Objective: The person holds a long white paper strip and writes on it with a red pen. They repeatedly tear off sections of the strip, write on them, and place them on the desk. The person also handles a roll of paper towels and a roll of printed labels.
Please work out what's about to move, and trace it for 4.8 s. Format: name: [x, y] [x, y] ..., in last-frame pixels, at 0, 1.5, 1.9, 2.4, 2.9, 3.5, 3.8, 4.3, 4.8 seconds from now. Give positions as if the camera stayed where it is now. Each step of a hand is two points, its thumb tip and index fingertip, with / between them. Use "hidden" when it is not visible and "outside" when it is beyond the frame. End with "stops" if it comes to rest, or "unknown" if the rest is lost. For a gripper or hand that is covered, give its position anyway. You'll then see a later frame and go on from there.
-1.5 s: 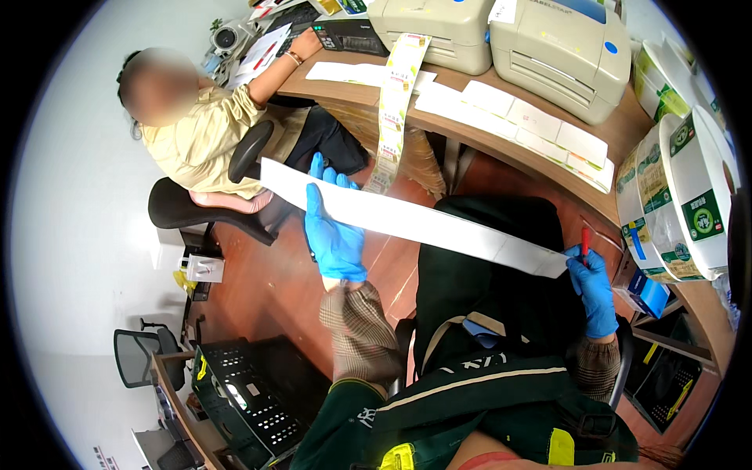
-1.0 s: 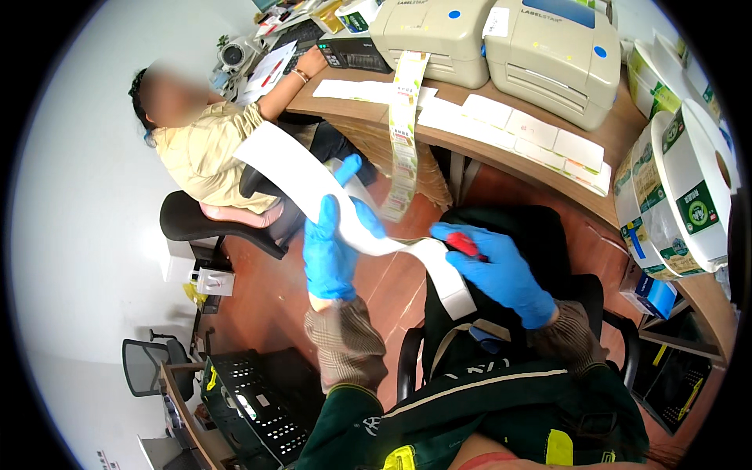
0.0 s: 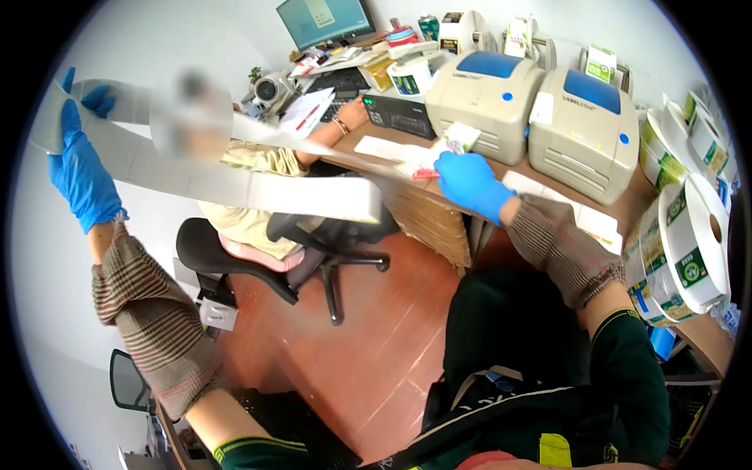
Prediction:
red pen: [424, 174] [403, 276] [572, 220] [578, 205] [544, 159] [616, 197] [586, 212] [596, 228] [581, 248]
long white paper strip: [206, 182] [196, 213] [193, 224] [196, 232] [386, 233] [464, 200] [489, 191] [498, 187] [469, 253]
long printed label strip: [341, 156] [379, 234] [396, 264] [411, 273] [457, 249] [454, 170] [450, 174] stops
white label strip: [397, 152] [401, 270] [517, 193] [543, 202] [567, 207] [596, 179] [575, 190] [569, 192] [560, 200]
left hand: [79, 106]/[82, 86] [94, 141]/[100, 127] [110, 157]/[116, 145] [120, 154]/[127, 142] [399, 191]/[394, 170] [487, 191]/[481, 176] [507, 200]/[501, 187] [505, 190]/[499, 181] [493, 202]/[490, 185]
right hand: [444, 175]/[441, 168] [433, 272]/[434, 268] [589, 214]/[575, 183] [592, 209]/[585, 182] [577, 155]/[557, 126] [632, 194]/[612, 152] [608, 216]/[597, 187] [620, 241]/[614, 205] [604, 247]/[598, 206]

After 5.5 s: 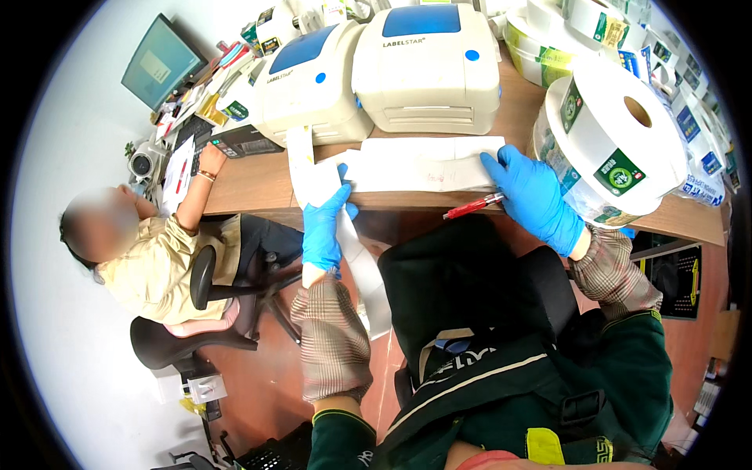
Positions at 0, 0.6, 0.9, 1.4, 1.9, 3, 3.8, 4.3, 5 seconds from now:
red pen: [472, 206] [471, 147] [491, 123] [457, 175] [469, 189] [462, 192] [344, 293] [322, 243] [307, 273]
long white paper strip: [356, 253] [360, 232] [386, 236] [360, 239] [370, 260] [342, 314] [338, 332] [313, 340] [300, 333]
long printed label strip: [303, 170] [302, 177] [302, 175] [303, 165] [306, 190] [306, 213] [296, 202] [292, 210] [329, 269]
white label strip: [429, 162] [421, 152] [426, 111] [416, 156] [410, 165] [399, 168] [401, 207] stops
left hand: [344, 186]/[338, 169] [344, 187]/[341, 153] [332, 176]/[343, 147] [337, 198]/[331, 182] [361, 231]/[375, 214] [331, 299]/[336, 266] [328, 315]/[333, 289] [298, 330]/[328, 301] [263, 305]/[265, 280]
right hand: [501, 182]/[489, 157] [514, 133]/[495, 105] [532, 114]/[510, 79] [483, 155]/[466, 135] [473, 190]/[461, 166] [433, 188]/[423, 159] [308, 307]/[285, 280] [272, 278]/[267, 273] [249, 295]/[236, 271]

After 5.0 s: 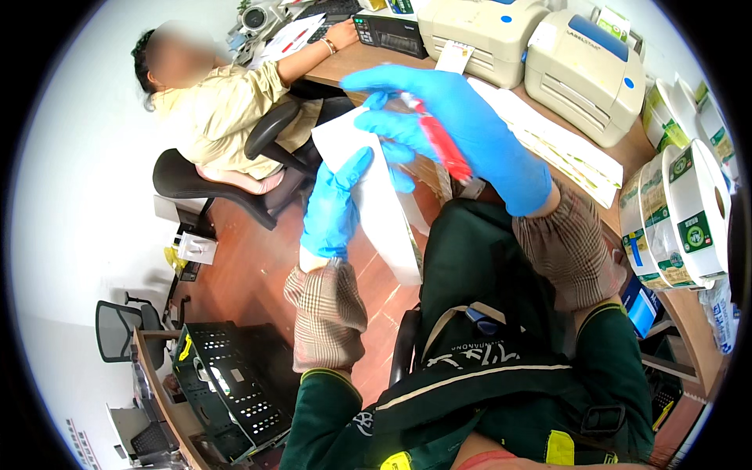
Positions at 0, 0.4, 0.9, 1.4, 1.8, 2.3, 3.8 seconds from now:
red pen: [437, 139] [371, 71] [419, 30] [456, 185] [461, 159] [511, 197] [541, 300]
long white paper strip: [376, 200] [357, 177] [332, 157] [318, 202] [359, 177] [426, 204] [384, 244]
long printed label strip: [439, 159] [430, 153] [437, 103] stops
left hand: [363, 149]/[373, 133] [347, 125]/[350, 105] [319, 93]/[365, 84] [161, 147]/[173, 131] [309, 203]/[283, 158] [426, 196]/[429, 169] [285, 204]/[288, 186]
right hand: [367, 123]/[363, 99] [325, 91]/[312, 76] [360, 56]/[327, 51] [418, 229]/[405, 214] [412, 200]/[406, 193] [443, 192]/[444, 183] [524, 289]/[525, 287]

